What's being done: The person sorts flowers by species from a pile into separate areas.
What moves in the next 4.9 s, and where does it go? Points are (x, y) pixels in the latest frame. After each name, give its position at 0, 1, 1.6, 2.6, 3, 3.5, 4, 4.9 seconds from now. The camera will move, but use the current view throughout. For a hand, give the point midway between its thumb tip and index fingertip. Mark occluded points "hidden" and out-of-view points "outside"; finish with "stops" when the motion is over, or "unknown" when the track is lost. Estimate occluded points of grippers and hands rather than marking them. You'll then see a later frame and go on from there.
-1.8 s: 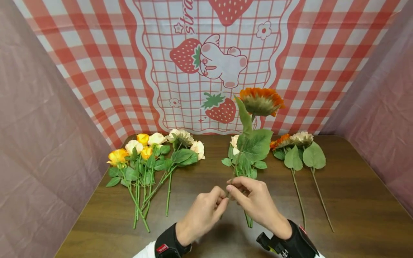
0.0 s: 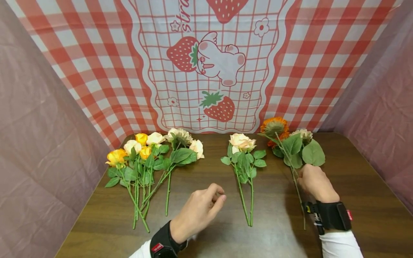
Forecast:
orange sunflower: (286, 155) (287, 164) stops
cream rose: (174, 165) (174, 165) (174, 165) (174, 165) (174, 165) (174, 165) (171, 158) (178, 143)
left hand: (229, 195) (228, 198) (227, 198) (164, 177) (167, 178) (165, 176) (160, 171) (187, 167)
right hand: (305, 182) (304, 186) (303, 187) (289, 170) (285, 170) (282, 171) (280, 173) (254, 179)

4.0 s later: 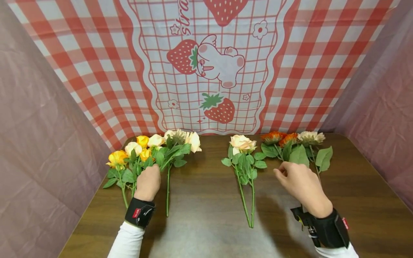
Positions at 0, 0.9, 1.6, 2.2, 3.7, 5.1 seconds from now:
cream rose: (171, 159) (178, 144) (217, 162) (231, 165) (230, 172) (230, 173)
left hand: (161, 173) (187, 169) (223, 193) (222, 188) (217, 189) (157, 176)
right hand: (280, 173) (254, 180) (220, 201) (234, 189) (232, 192) (236, 189)

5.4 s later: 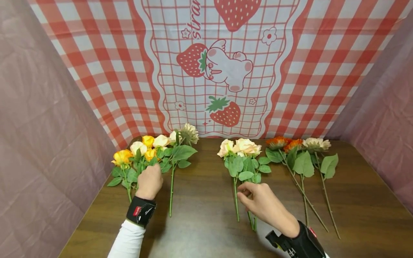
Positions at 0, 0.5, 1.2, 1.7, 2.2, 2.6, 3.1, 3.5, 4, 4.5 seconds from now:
cream sunflower: (173, 155) (182, 146) (225, 156) (236, 155) (325, 138) (324, 154) (322, 162) (320, 163) stops
left hand: (162, 174) (180, 169) (226, 191) (232, 191) (230, 191) (230, 192) (231, 193) (232, 196) (228, 195) (181, 183)
right hand: (240, 192) (239, 193) (226, 190) (236, 186) (323, 160) (328, 173) (326, 179) (322, 186) (323, 188) (315, 180)

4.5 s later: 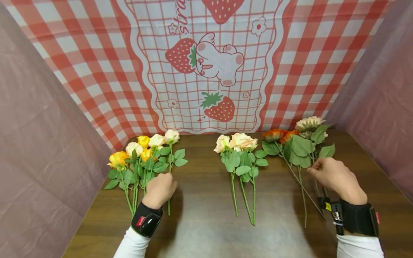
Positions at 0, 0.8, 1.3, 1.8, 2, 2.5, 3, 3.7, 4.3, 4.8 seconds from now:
cream rose: (170, 164) (175, 161) (194, 140) (223, 144) (226, 150) (234, 157) (236, 168) stops
left hand: (178, 182) (172, 184) (192, 175) (221, 191) (228, 198) (232, 199) (232, 200) (219, 191) (154, 177) (151, 181)
right hand: (311, 172) (300, 171) (279, 167) (230, 186) (228, 187) (239, 181) (242, 181) (240, 190) (237, 194) (236, 194)

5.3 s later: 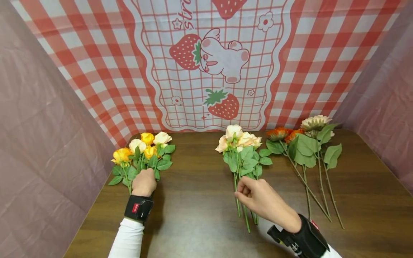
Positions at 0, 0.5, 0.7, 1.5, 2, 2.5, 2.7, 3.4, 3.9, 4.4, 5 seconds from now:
cream rose: (156, 163) (169, 154) (183, 146) (222, 161) (227, 164) (241, 165) (241, 167) (244, 167) stops
yellow rose: (148, 163) (148, 163) (148, 163) (148, 163) (148, 163) (148, 163) (148, 163) (148, 163) (148, 163) (148, 163) (158, 167)
left hand: (156, 178) (169, 175) (187, 173) (229, 194) (231, 193) (229, 192) (229, 193) (229, 197) (204, 184) (152, 181) (159, 181)
right hand: (241, 193) (239, 195) (235, 197) (227, 190) (232, 189) (242, 182) (244, 181) (241, 189) (239, 193) stops

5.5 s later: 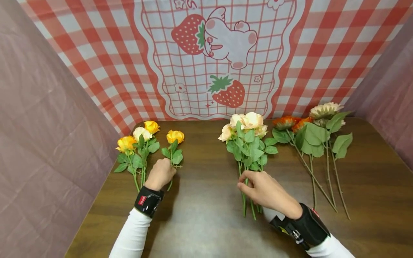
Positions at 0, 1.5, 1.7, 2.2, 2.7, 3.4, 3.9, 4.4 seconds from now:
yellow rose: (172, 156) (211, 143) (225, 149) (238, 157) (237, 159) (219, 157) (214, 151) (214, 149)
left hand: (174, 172) (209, 176) (225, 184) (236, 196) (235, 198) (228, 193) (225, 196) (218, 192)
right hand: (242, 185) (231, 186) (230, 180) (236, 180) (234, 182) (226, 172) (222, 164) (220, 166)

